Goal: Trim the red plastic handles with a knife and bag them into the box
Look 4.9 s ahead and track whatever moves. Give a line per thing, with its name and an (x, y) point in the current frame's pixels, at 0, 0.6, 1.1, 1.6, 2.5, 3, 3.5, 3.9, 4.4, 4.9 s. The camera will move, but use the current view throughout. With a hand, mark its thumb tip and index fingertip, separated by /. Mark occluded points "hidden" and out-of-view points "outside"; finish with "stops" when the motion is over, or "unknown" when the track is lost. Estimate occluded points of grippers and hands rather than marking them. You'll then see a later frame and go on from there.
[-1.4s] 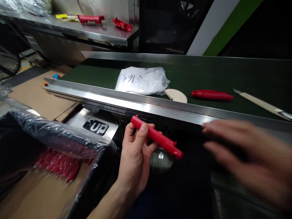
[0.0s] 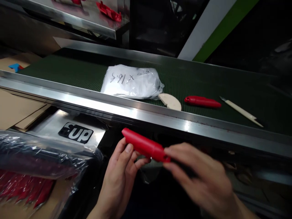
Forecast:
red plastic handle: (146, 146) (116, 166) (113, 166) (134, 165) (163, 182) (170, 173) (195, 173) (188, 174) (176, 175) (173, 174)
small clear plastic bag: hidden hidden (149, 78) (148, 148) (178, 171) (180, 168) (170, 160) (172, 156) (172, 161) (166, 158)
left hand: (131, 144)/(134, 139) (125, 152)/(123, 148) (124, 143)/(120, 146) (150, 148)/(139, 147) (178, 168)/(165, 162) (167, 174)/(172, 159) (159, 159)/(158, 160) (161, 161)/(161, 163) (161, 160)/(162, 162) (157, 158)/(157, 158)
right hand: (170, 170)/(165, 160) (147, 87)/(138, 89) (154, 75)/(145, 73) (152, 151)/(149, 134) (182, 170)/(180, 163) (186, 173)/(183, 176) (217, 195)/(217, 182) (213, 202)/(205, 191) (204, 203)/(191, 195) (200, 200)/(186, 193)

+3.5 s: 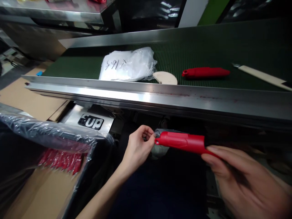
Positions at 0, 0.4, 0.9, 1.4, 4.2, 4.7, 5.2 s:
red plastic handle: (185, 143) (178, 144) (168, 147) (164, 145) hidden hidden hidden
red plastic handle: (206, 73) (206, 73) (206, 73) (206, 73) (206, 73) (206, 73) (217, 54)
right hand: (205, 160)/(206, 149) (200, 166)/(191, 156) (194, 169)/(180, 162) (190, 166)/(175, 159) (154, 164)/(151, 157) (239, 62)/(244, 55) (259, 56)/(255, 58)

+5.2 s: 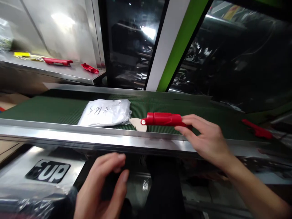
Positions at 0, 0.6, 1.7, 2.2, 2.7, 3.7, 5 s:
red plastic handle: (164, 120) (149, 177) (122, 205) hidden hidden (105, 159) (121, 117)
small clear plastic bag: hidden hidden hidden hidden hidden (123, 111) (126, 100)
left hand: (120, 174)/(121, 161) (126, 193)/(126, 179) (120, 217)/(122, 188) unknown
right hand: (179, 127)/(178, 127) (172, 184)/(165, 179) (120, 210)/(119, 216) (116, 119)/(113, 117) (117, 111)/(116, 111) (121, 106)/(122, 103) (132, 102)/(134, 105)

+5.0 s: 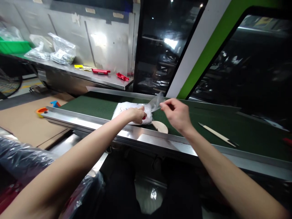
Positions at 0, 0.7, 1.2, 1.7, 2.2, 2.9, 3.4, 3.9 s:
red plastic handle: (144, 117) (144, 120) (148, 143) (155, 192) (147, 210) (149, 201) (176, 185) (165, 203)
small clear plastic bag: (156, 102) (196, 147) (203, 158) (173, 173) (160, 188) (163, 191) (158, 197) (159, 193)
left hand: (144, 124)/(145, 119) (140, 121)/(149, 116) (144, 119)/(144, 115) (175, 199)/(167, 194) (161, 197)/(158, 202) (155, 186)/(153, 186) (150, 189)/(149, 187) (153, 185)/(153, 188)
right hand: (161, 104)/(162, 107) (216, 159)/(213, 157) (218, 166)/(215, 165) (171, 192)/(172, 196) (166, 200)/(169, 207) (167, 200)/(163, 190) (193, 205)/(190, 196) outside

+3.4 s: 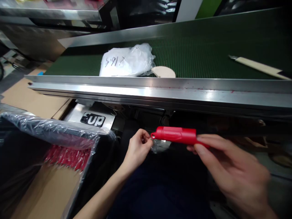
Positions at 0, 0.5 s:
red plastic handle: (178, 135) (165, 150)
right hand: (197, 151)/(195, 144) (187, 171)/(172, 165)

